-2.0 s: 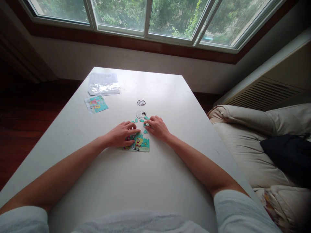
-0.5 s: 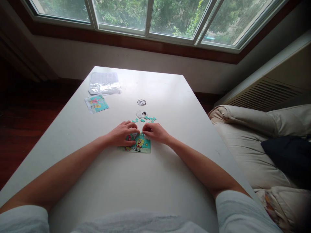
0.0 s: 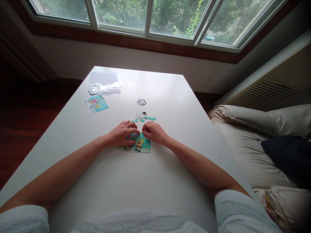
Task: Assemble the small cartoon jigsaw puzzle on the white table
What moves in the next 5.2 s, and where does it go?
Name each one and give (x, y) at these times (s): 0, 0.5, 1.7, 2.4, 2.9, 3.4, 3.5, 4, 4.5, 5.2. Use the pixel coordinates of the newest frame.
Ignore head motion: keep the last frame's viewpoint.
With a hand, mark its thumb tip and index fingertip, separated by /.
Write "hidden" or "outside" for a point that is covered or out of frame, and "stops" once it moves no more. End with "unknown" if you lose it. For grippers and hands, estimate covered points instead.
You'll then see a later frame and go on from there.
small turquoise puzzle piece: hidden hidden hidden hidden (147, 123) (146, 123) (146, 124) (140, 127) (139, 127) (128, 130)
left hand: (134, 141)/(139, 134) (134, 141)/(141, 135) (134, 132)/(137, 126) (135, 133)/(139, 129) (127, 121)/(133, 123) (129, 124)/(133, 124) (130, 125)/(134, 125) (137, 127)/(137, 128) (137, 126)/(137, 127) (128, 130)/(129, 130)
right hand: (145, 132)/(144, 133) (147, 127)/(146, 128) (150, 122)/(146, 116) (148, 124)/(145, 122) (149, 125)/(146, 123) (147, 124)/(144, 121) (146, 124)/(145, 122) (142, 128)/(143, 127) (141, 131)/(142, 129) (144, 131)/(143, 132)

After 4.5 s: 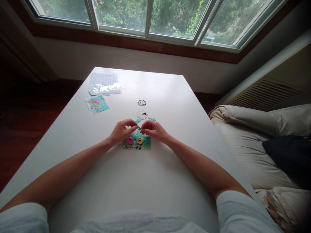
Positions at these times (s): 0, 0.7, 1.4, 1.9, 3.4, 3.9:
small turquoise puzzle piece: (139, 127) (129, 130) (131, 131) (133, 130) (125, 129) (125, 132)
left hand: (137, 127)/(138, 128) (129, 130)/(130, 130) (131, 129)/(133, 130) (133, 130)/(132, 130) (125, 130)/(128, 130) (126, 132)/(126, 132)

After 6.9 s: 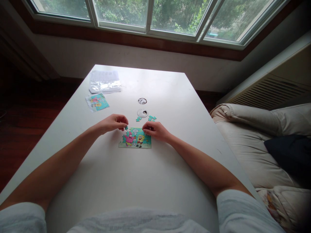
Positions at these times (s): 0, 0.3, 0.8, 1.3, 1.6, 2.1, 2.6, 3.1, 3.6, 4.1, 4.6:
small turquoise puzzle piece: (126, 127) (126, 128) (127, 127) (127, 126) (127, 124) (128, 127) (128, 127) (125, 131) (123, 135) (124, 135) (129, 126)
left hand: (128, 126)/(127, 126) (129, 127)/(127, 127) (129, 127)/(126, 125) (128, 125)/(130, 125) (126, 125)/(130, 126) (129, 127)/(128, 125) (128, 128)/(126, 125) (125, 131)/(124, 130) (120, 138)/(120, 137) (122, 137)/(121, 137) (128, 125)/(130, 125)

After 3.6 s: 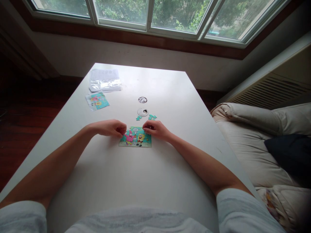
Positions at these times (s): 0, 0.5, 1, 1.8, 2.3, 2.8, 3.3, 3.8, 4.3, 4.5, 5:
small turquoise puzzle piece: (123, 134) (124, 134) (129, 125) (127, 125) (126, 121) (129, 121) (131, 124) (130, 127) (131, 127) stops
left hand: (120, 137)/(120, 136) (122, 136)/(121, 136) (128, 124)/(130, 124) (127, 123)/(126, 123) (125, 119)/(126, 120) (127, 120)/(129, 121) (129, 122)/(130, 124) (130, 127)/(130, 127) (129, 127)/(131, 126) (129, 127)/(129, 127) (132, 126)/(130, 126)
right hand: (145, 130)/(144, 130) (145, 130)/(144, 130) (146, 125)/(146, 126) (151, 118)/(151, 119) (157, 115)/(156, 117) (152, 123)/(151, 122) (152, 123)/(152, 122) (152, 123)/(152, 122) (151, 124)/(151, 123) stops

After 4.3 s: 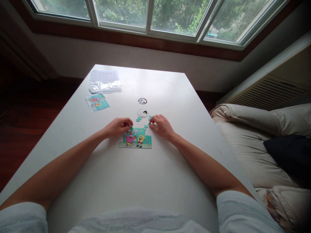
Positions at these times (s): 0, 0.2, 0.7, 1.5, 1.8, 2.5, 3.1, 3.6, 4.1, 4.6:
small turquoise puzzle piece: (131, 128) (131, 128) (133, 128) (139, 131) hidden hidden hidden hidden hidden hidden
small turquoise puzzle piece: hidden hidden hidden hidden (143, 130) (148, 130) (149, 133) (150, 132) stops
left hand: (130, 128)/(131, 128) (129, 128)/(129, 128) (132, 128)/(130, 128) (139, 132)/(136, 131) (139, 131)/(136, 131) (134, 134)/(135, 133) (134, 135)/(135, 133) (134, 134)/(135, 133) (137, 138)/(139, 137) (137, 142)/(143, 138)
right hand: (151, 125)/(151, 124) (151, 125)/(150, 124) (150, 125)/(150, 126) (142, 132)/(144, 131) (144, 132)/(143, 128) (152, 132)/(149, 132) (152, 131)/(149, 131) (152, 132)/(149, 132) (155, 133)/(152, 133) (151, 129)/(148, 130)

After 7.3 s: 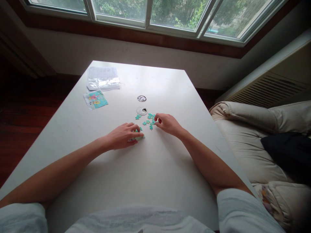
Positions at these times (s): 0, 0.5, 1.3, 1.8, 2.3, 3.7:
small turquoise puzzle piece: (151, 127) (149, 127) (148, 128) (146, 128) stops
right hand: (157, 124)/(155, 123) (152, 128)/(149, 126) (149, 129)/(147, 130) (148, 126)/(146, 125) (146, 130)/(145, 129) (146, 130)/(146, 130)

